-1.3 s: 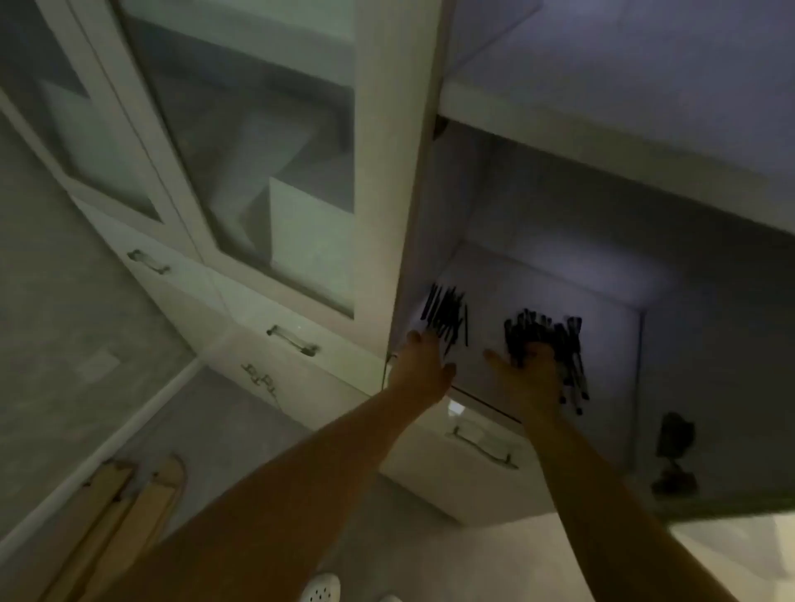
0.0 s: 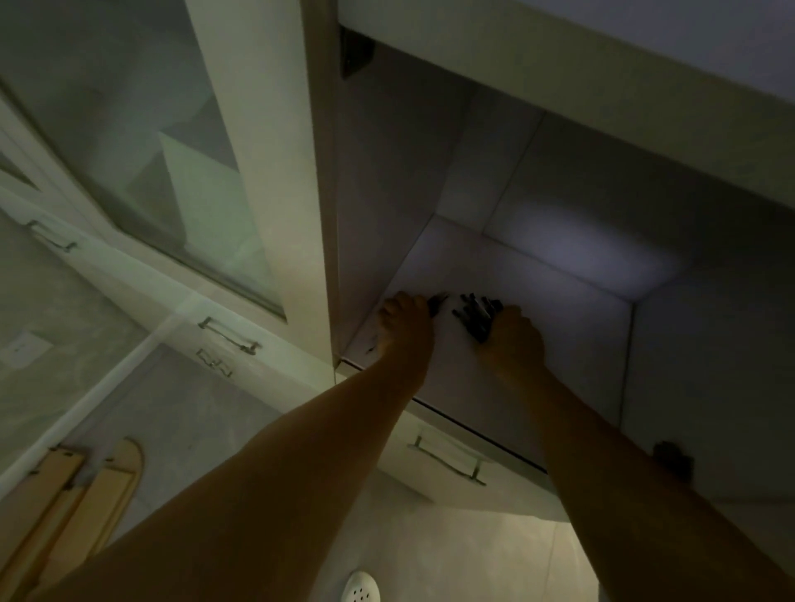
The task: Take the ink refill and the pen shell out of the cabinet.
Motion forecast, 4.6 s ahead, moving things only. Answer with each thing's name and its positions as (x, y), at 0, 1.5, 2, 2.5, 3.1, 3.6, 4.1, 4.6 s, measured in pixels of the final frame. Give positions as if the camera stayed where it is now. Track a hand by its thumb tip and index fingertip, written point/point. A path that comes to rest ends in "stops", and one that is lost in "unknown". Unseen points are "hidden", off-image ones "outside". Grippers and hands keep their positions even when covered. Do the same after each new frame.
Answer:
bunch of thin black ink refills: (416, 317) outside hidden hidden hidden hidden hidden hidden
bunch of black and clear pens: (487, 323) outside hidden hidden hidden hidden hidden hidden
left hand: (413, 319)/(405, 307) outside unknown
right hand: (472, 337)/(502, 320) outside unknown

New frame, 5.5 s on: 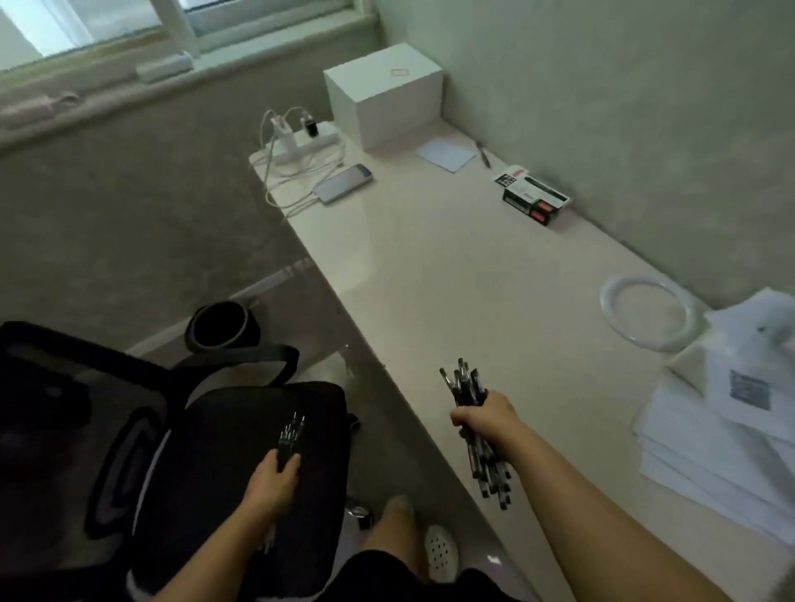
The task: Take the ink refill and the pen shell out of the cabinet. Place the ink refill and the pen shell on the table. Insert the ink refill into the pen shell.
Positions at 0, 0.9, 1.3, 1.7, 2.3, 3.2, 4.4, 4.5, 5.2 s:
bunch of thin black ink refills: (283, 457) (465, 240) (468, 250) (467, 257) (445, 261) (432, 240) stops
bunch of black and clear pens: (478, 431) (530, 327) (532, 308) (519, 304) (507, 316) (515, 322) stops
left hand: (297, 459)/(294, 466) (465, 247)/(457, 250) (467, 258)/(459, 253) (485, 262)/(477, 239) (477, 270)/(481, 243) (470, 260)/(492, 258) (475, 269)/(488, 266) (479, 268)/(487, 266) (474, 271)/(466, 266)
right hand: (454, 422)/(458, 416) (522, 311)/(528, 317) (518, 306)/(544, 309) (504, 287)/(562, 298) (503, 288)/(544, 284) (494, 306)/(500, 299) (499, 267)/(494, 271) (493, 266)/(489, 270) (487, 265)/(480, 273)

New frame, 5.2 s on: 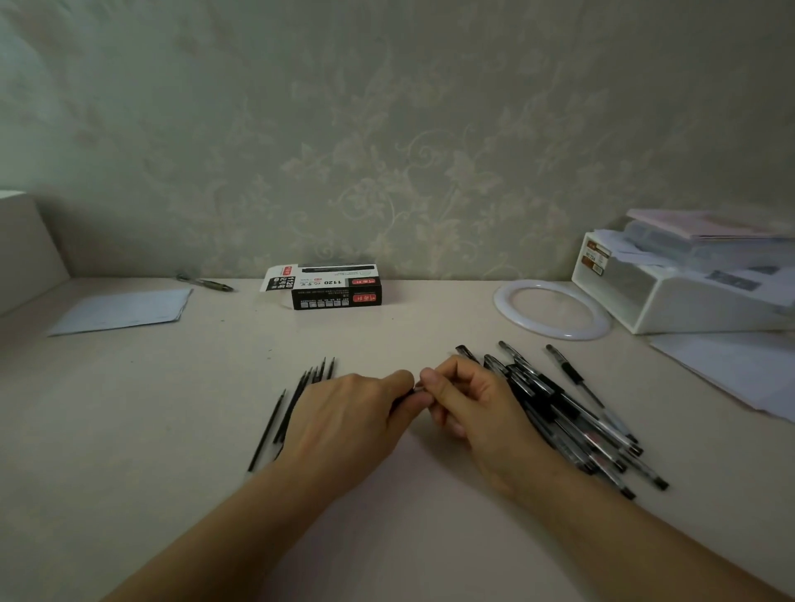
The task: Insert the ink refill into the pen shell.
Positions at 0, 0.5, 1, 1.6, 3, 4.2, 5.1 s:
clear pen shell with black grip: (391, 396) (360, 368) (380, 382) (384, 389) (385, 386) (367, 384) (374, 401)
pen cap with black clip: (425, 386) (427, 370) (422, 428) stops
small metal pen tip cone: hidden (399, 347) (422, 370) (429, 378) (428, 381) (436, 387) (463, 422)
thin ink refill: hidden hidden hidden hidden hidden (408, 371) (608, 395)
left hand: (431, 393)/(394, 405) (388, 359)/(373, 370) (411, 376)/(405, 372) (417, 381)/(413, 372) (421, 381)/(414, 381) (392, 372)/(414, 353) (406, 387)/(413, 371)
right hand: (421, 372)/(424, 396) (437, 380)/(436, 376) (430, 369)/(430, 372) (425, 383)/(415, 368) (427, 375)/(422, 379) (436, 386)/(426, 380) (588, 352)/(589, 363)

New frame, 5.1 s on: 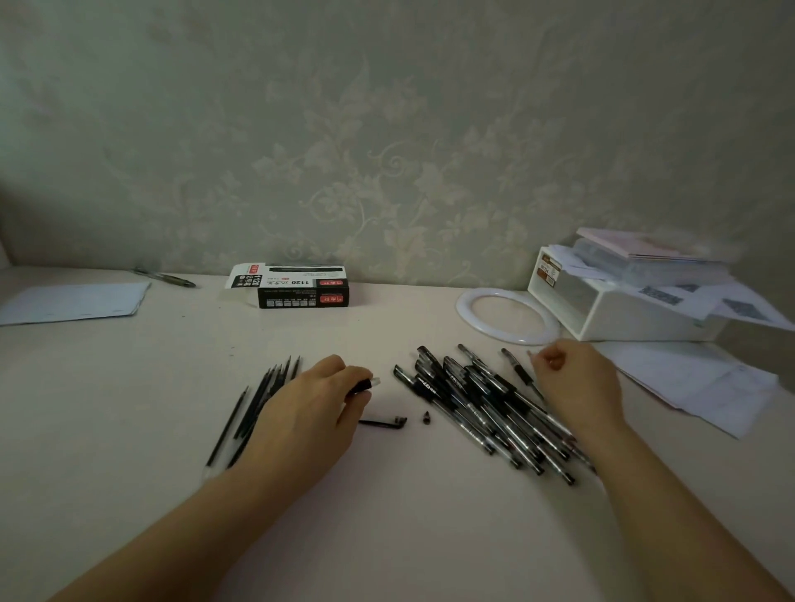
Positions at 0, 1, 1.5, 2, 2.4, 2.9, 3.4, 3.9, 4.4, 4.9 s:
clear pen shell with black grip: (338, 397) (274, 396) (283, 398) (314, 376) (332, 381) (334, 386) (331, 385) (333, 387) (333, 394) (324, 387)
thin ink refill: (553, 395) (523, 418) hidden hidden hidden hidden hidden hidden hidden hidden
thin black ink refill: hidden hidden hidden (301, 383) (372, 376) (437, 346) (438, 347) (436, 347) (379, 368) (350, 375)
left hand: (369, 383)/(376, 369) (322, 383)/(290, 395) (308, 381)/(293, 399) (341, 351)/(323, 365) (383, 365)/(370, 380) (370, 369)/(382, 363) (367, 370)/(378, 368) (367, 372)/(378, 371) (372, 377)/(376, 363) (354, 373)/(370, 367)
right hand: (537, 355)/(538, 365) (494, 364)/(499, 377) (485, 343)/(487, 349) (405, 365)/(400, 367) (358, 400)/(365, 386) (449, 336)/(435, 340) (453, 337)/(438, 341) (448, 335)/(434, 340) (378, 382)/(376, 374) (415, 414)/(401, 405)

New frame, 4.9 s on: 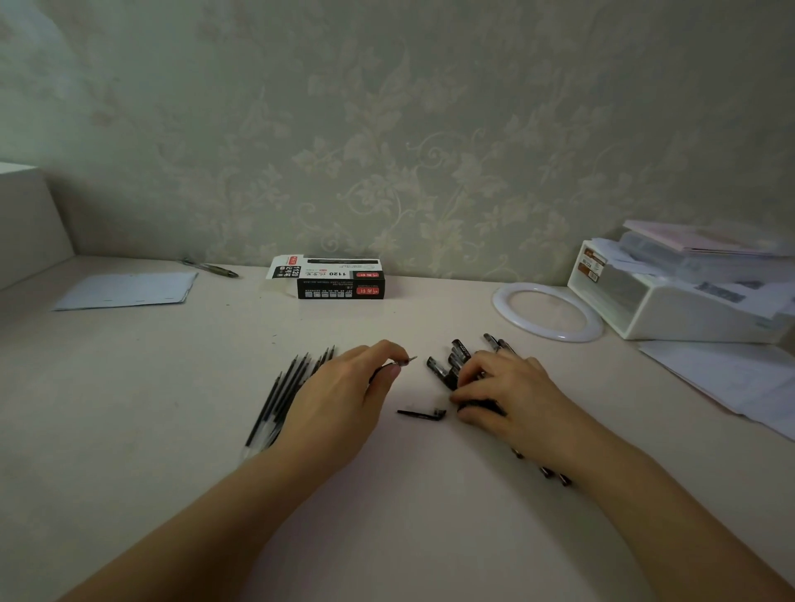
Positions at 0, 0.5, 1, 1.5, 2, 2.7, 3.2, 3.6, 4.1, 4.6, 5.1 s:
clear pen shell with black grip: (365, 376) (375, 387) (383, 387) (385, 385) (389, 385) (389, 382) (371, 383) (377, 391) (377, 386) (374, 365) (254, 372)
pen cap with black clip: (422, 413) (422, 413) (422, 413) (422, 413) (422, 413) (422, 413) (437, 385) (429, 393) (426, 383) (419, 353) (269, 349)
small metal pen tip cone: (457, 405) (448, 369) (434, 382) (432, 379) (432, 380) (432, 377) (416, 378) hidden hidden hidden hidden
left hand: (395, 363)/(411, 358) (412, 375)/(426, 372) (422, 386)/(415, 378) (420, 386)/(424, 382) (424, 387)/(429, 384) (423, 377)/(429, 375) (400, 376)/(407, 374) (414, 391)/(422, 385) (415, 385)/(424, 374) (404, 360)/(408, 353) (259, 350)/(254, 351)
right hand: (454, 407)/(440, 398) (452, 367)/(450, 365) (429, 391)/(427, 377) (423, 383)/(424, 372) (429, 377)/(433, 389) (435, 365)/(431, 384) (439, 384)/(440, 381) (426, 396)/(422, 388) (428, 389)/(423, 376) (431, 372)/(434, 333) (438, 388)/(456, 389)

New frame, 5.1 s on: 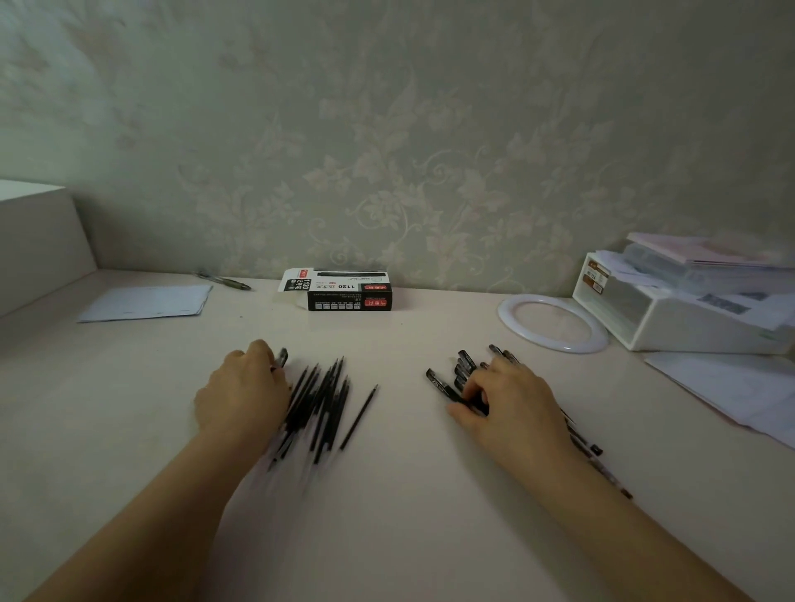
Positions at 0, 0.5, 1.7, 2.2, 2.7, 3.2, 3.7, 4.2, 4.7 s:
clear pen shell with black grip: (267, 382) (265, 408) stops
clear pen shell with black grip: (472, 403) (455, 377) (398, 379) (375, 384) (394, 385) (394, 383) (394, 384) (391, 382) (378, 381)
pen cap with black clip: (437, 381) (428, 325) (430, 376) (433, 400) (434, 394) stops
left hand: (272, 360)/(267, 362) (371, 341)/(362, 338) (436, 383)/(393, 388) (402, 380)/(402, 375) (424, 387)/(429, 379) (426, 379)/(429, 377) (425, 381)/(428, 380) (419, 377)/(436, 366) (402, 370)/(421, 356)
right hand: (444, 398)/(462, 399) (443, 366)/(453, 378) (442, 370)/(440, 373) (437, 410)/(429, 410) (436, 376)/(436, 390) (438, 370)/(434, 381) (436, 382)/(435, 383) (455, 367)/(452, 367) (432, 413)/(433, 411)

